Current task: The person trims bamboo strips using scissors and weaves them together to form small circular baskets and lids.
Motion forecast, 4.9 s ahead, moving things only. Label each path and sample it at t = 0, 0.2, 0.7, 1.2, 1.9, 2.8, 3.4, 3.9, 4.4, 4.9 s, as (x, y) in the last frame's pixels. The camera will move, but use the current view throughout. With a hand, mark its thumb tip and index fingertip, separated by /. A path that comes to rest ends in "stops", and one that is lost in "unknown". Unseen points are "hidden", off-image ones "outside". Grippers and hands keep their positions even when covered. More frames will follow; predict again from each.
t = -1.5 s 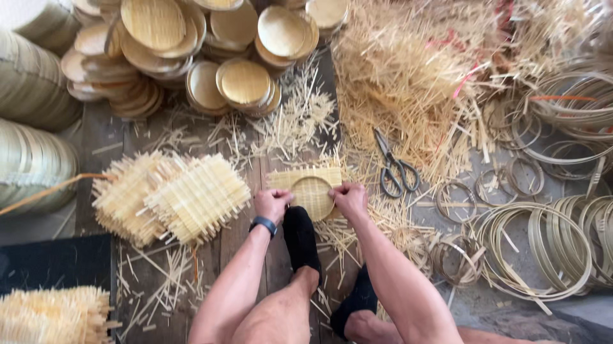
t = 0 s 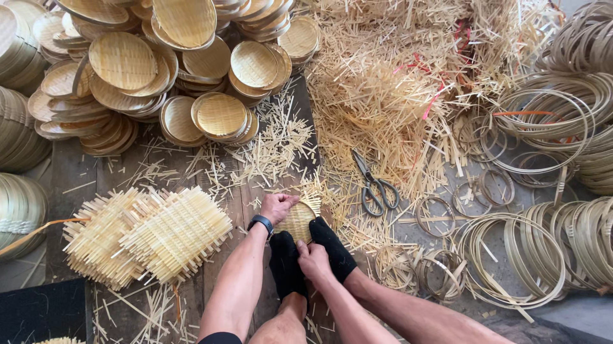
metal scissors: (372, 183) (372, 183) (372, 183) (372, 183) (367, 178) (335, 218) (346, 212) (346, 208) (343, 206) (349, 206)
woven bamboo mat: (299, 220) (299, 221) (294, 213) (298, 212) (301, 190) (293, 183) (301, 183) (301, 184) (305, 191) (299, 186)
left hand: (297, 199)/(293, 203) (298, 201)/(294, 205) (275, 194)/(276, 193) (284, 201)/(280, 191) (305, 224)/(292, 201) (299, 217)/(292, 197) (302, 223)/(305, 200) (310, 215)/(297, 192) (311, 219)/(310, 200) (299, 220)/(307, 202)
right hand: (299, 241)/(302, 256) (314, 209)/(318, 212) (309, 201)/(316, 208) (329, 197)/(329, 205) (373, 204)/(382, 190) (328, 228)/(335, 238) (366, 222)/(372, 220) (357, 219)/(371, 212) (359, 215)/(370, 208) (365, 211)/(373, 205)

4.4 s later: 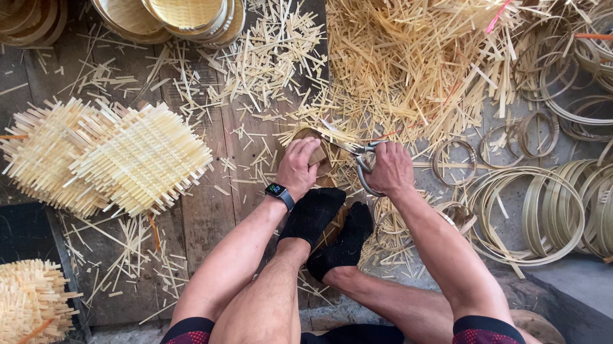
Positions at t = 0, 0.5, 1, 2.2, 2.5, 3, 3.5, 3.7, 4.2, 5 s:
metal scissors: (356, 151) (363, 153) (360, 150) (360, 150) (355, 148) (367, 139) (385, 129) stops
woven bamboo mat: (316, 134) (309, 127) (310, 129) hidden hidden hidden hidden hidden hidden (307, 148)
round wooden mold with handle: (312, 150) (309, 148) (308, 150) (307, 150) (305, 152) (304, 154) (315, 161) (316, 164) (313, 160) (310, 162)
left hand: (316, 164)/(318, 142) (303, 165)/(315, 144) (307, 163)/(308, 137) (316, 172)/(311, 144) (307, 169)/(316, 151) (306, 172)/(316, 158) (300, 156)/(297, 145) (299, 155)/(295, 149) (294, 146)/(292, 143) (297, 146)/(299, 141)
right hand: (371, 162)/(385, 155) (379, 159)/(390, 152) (374, 165)/(391, 154) (372, 161)/(387, 150) (372, 154)/(383, 146) (380, 153)/(395, 155) (332, 148)/(335, 148) (331, 152)/(337, 155) (331, 164)/(332, 167) (304, 166)/(320, 156)

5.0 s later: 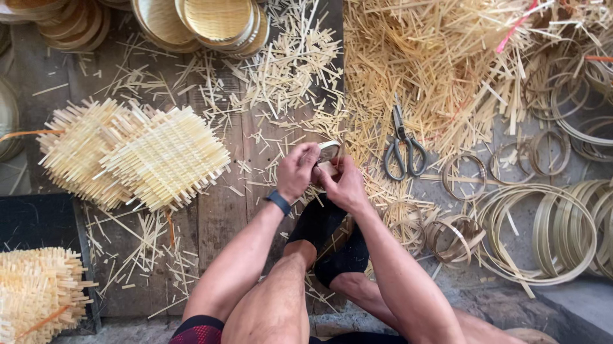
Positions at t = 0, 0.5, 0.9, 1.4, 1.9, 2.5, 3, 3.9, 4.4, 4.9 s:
woven bamboo mat: (326, 151) (270, 109) outside stops
round wooden mold with handle: (327, 166) (345, 169) (314, 170) (302, 167) (300, 165) hidden hidden hidden hidden hidden
woven bamboo mat: (166, 158) (166, 158) (166, 158) (171, 156) (169, 154) (287, 157) (286, 156) (292, 165) (188, 162) (145, 176)
left hand: (315, 150)/(317, 145) (229, 84)/(251, 94) (300, 158)/(306, 163) (210, 186)/(184, 155) (194, 172)/(191, 168) (304, 196)/(304, 192) (280, 170)/(279, 170) (265, 173)/(258, 171) (169, 178)/(154, 169) (281, 169)/(276, 162)
right hand: (321, 169)/(336, 161) (363, 168)/(352, 169) (341, 165)/(324, 165) (319, 168)/(315, 169) (328, 170)/(323, 172) (330, 164)/(331, 161) (329, 163)/(323, 169) (331, 170)/(334, 170) (333, 170)/(338, 165) (327, 168)/(330, 161)

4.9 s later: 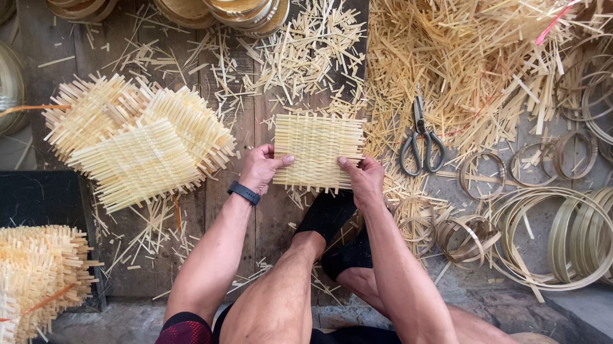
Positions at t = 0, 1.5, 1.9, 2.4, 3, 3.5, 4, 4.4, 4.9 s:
woven bamboo mat: (318, 151) (342, 150) stops
small bamboo hoop: hidden (434, 160) (404, 158) (354, 219) (345, 226) (340, 152) (338, 186) (340, 222) (369, 209)
left hand: (292, 158)/(287, 151) (405, 170)/(410, 158) (367, 149)/(376, 143) (351, 132)/(360, 169) (321, 134)/(322, 176) (303, 117)/(316, 134) (325, 139)/(315, 153) (323, 168)/(310, 190) (351, 164)/(348, 165)
right hand: (340, 160)/(344, 153) (424, 199)/(422, 191) (474, 180)/(491, 167) (374, 183)/(368, 172) (340, 193)/(344, 185) (391, 152)/(366, 157) (373, 143)/(374, 170) (388, 170)/(395, 204) (414, 200)/(411, 180)

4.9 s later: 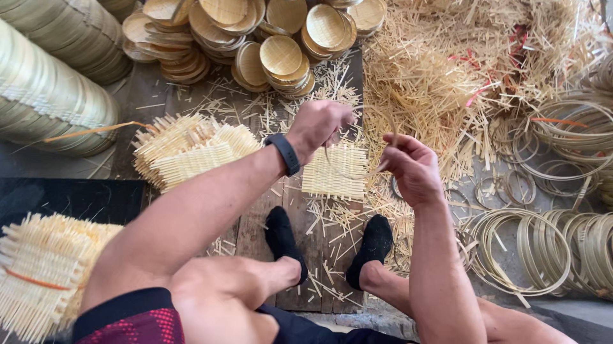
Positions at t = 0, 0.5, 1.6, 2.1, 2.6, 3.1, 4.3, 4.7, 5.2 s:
metal scissors: (402, 159) (402, 159) (402, 159) (402, 159) (402, 159) (402, 159) (402, 159) (402, 159) (382, 174)
woven bamboo mat: (335, 169) (335, 169) (335, 169) (335, 169) (337, 153) (336, 158) (331, 161) (345, 160) (344, 170)
small bamboo hoop: (360, 153) (330, 167) (325, 167) (324, 169) (330, 163) (333, 166) (327, 164) hidden hidden
left hand: (348, 113)/(346, 117) (310, 163)/(308, 158) (306, 164)/(303, 158) (306, 165)/(302, 167) (330, 149)/(329, 145) (337, 145)/(332, 147) (328, 146)/(323, 150) (332, 163)/(335, 164) (324, 207)/(321, 177)
right hand: (388, 147)/(385, 137) (349, 164)/(352, 162) (346, 161)/(347, 162) (343, 169)/(347, 170) (325, 178)/(321, 191) (325, 185)/(322, 198) (343, 157)/(348, 166) (444, 140)/(457, 149) (381, 196)/(397, 185)

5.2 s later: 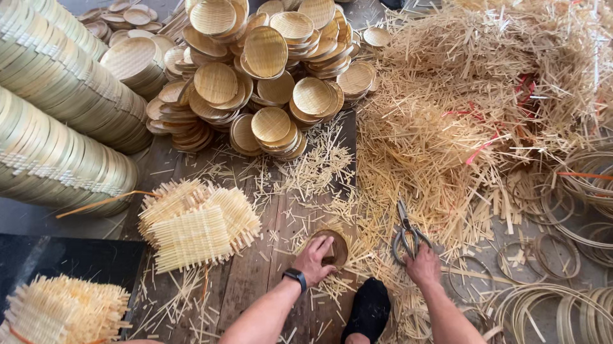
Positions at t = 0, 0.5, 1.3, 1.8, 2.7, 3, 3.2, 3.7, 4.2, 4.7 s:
metal scissors: (406, 230) (409, 251) (377, 231) (387, 226) (384, 224) (384, 224) (381, 218) (384, 229) stops
round wooden mold with handle: (329, 248) (339, 215) (347, 207) (347, 210) (344, 213) stops
woven bamboo mat: (340, 239) (352, 207) (353, 191) (353, 193) (351, 198) stops
left hand: (332, 269)/(329, 237) (337, 222)/(346, 206) (356, 217)/(345, 202) (350, 221)/(348, 203) (345, 221)/(345, 204) (332, 221)/(346, 203) (347, 223)/(351, 200) (346, 224)/(346, 203) (349, 224)/(344, 203) (343, 226)/(350, 202)
right hand: (404, 257)/(422, 245) (396, 264)/(408, 267) (383, 247)/(398, 253) (403, 235)/(410, 237) (392, 235)/(409, 230) (403, 234)/(409, 231) (384, 231)/(404, 223) (391, 245)/(408, 243) (386, 245)/(401, 249) (400, 243)/(406, 243)

